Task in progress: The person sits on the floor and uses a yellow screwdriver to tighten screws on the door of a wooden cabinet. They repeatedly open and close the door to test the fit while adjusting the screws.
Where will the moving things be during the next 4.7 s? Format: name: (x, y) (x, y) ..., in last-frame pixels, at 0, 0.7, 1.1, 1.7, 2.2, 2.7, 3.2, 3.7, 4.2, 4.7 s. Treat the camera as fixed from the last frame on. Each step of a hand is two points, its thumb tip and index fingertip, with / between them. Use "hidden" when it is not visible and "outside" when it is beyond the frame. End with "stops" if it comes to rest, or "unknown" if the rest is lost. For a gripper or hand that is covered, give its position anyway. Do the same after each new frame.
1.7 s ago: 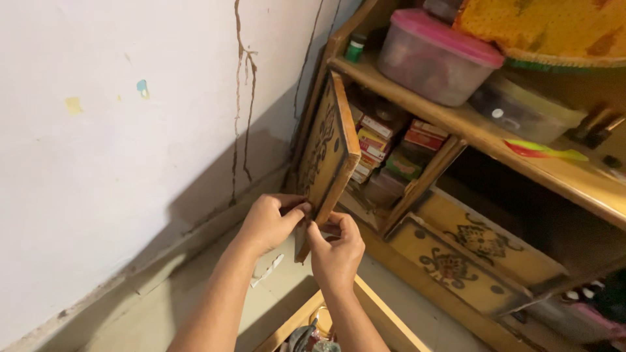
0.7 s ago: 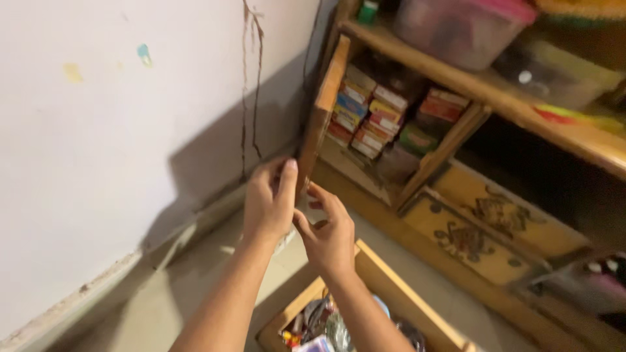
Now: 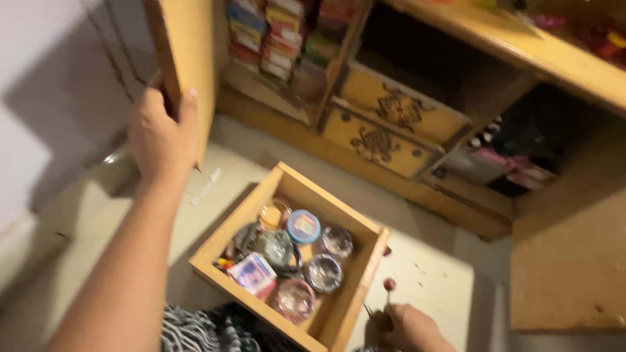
wooden cabinet door with black pattern: (186, 64) (192, 33) (192, 31) (188, 30) (188, 29) (192, 31) (189, 33) (192, 37) (191, 31) (204, 44)
yellow screwdriver: (377, 319) (244, 130) (217, 115) (221, 112) (210, 105) (218, 115) (209, 105) (220, 115) (222, 115) (244, 109)
left hand: (191, 95)/(171, 85) (183, 91)/(168, 79) (184, 87)/(171, 79) (182, 85)/(170, 74) (181, 85)/(175, 81) (186, 90)/(176, 82) (184, 89)/(177, 84) (183, 89)/(177, 85) (185, 87)/(176, 80) (179, 95)/(191, 90)
right hand: (390, 328)/(392, 320) (252, 134)/(251, 147) (223, 117)/(223, 127) (218, 120)/(217, 101) (215, 115)/(215, 103) (219, 124)/(226, 121) (214, 109)/(224, 106) (214, 119)/(228, 119) (227, 103)/(226, 128) (252, 110)/(246, 120)

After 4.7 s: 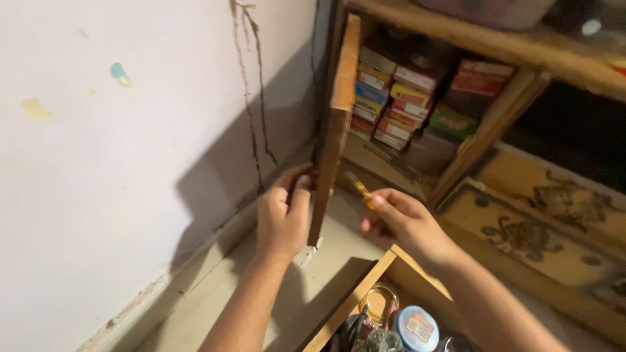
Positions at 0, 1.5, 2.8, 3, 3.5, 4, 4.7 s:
wooden cabinet door with black pattern: (335, 127) (342, 131) (344, 132) (345, 132) (344, 132) (348, 131) (341, 133)
yellow screwdriver: (365, 193) (372, 199) (373, 201) stops
small dark red door knob: hidden hidden hidden (327, 212) (324, 204) (314, 197) (311, 199)
left hand: (304, 180)/(314, 172) (325, 183)/(329, 185) (335, 190)/(333, 177) (332, 182)/(333, 201) (325, 183)/(331, 194) (336, 199)/(332, 185) (335, 200)/(332, 182)
right hand: (376, 196)/(365, 204) (344, 202)/(353, 203) stops

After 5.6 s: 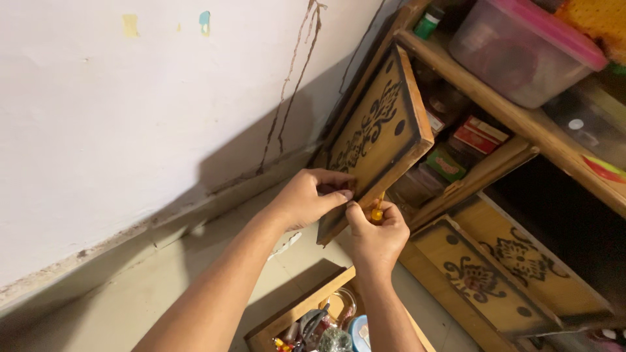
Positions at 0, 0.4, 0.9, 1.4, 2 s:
small dark red door knob: (328, 190) (331, 196) (334, 204) (334, 200) (346, 188)
left hand: (350, 195)/(354, 181) (349, 186)/(349, 180) (349, 176)/(341, 197) (343, 171)/(344, 189) (345, 197)/(357, 178)

